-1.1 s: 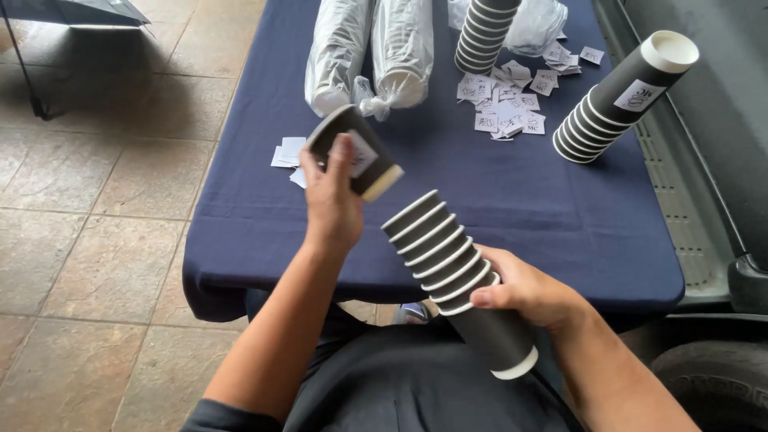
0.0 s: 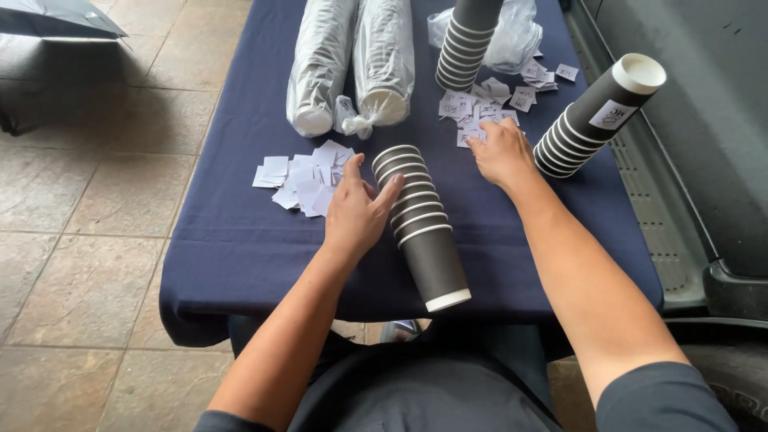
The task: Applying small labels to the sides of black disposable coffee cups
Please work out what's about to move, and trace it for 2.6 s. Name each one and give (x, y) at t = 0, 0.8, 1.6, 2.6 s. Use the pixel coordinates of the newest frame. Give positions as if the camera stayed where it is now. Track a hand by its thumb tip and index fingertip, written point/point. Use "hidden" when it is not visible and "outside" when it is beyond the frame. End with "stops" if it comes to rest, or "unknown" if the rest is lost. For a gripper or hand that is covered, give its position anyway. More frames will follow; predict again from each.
small white printed label: hidden (469, 134) (427, 229) (444, 246)
left hand: (400, 177)/(362, 159) (381, 180)/(372, 170) (412, 224)/(414, 224) (432, 266)/(433, 263)
right hand: (471, 138)/(481, 126) (460, 143)/(469, 127) (427, 218)/(433, 196) (442, 269)/(441, 266)

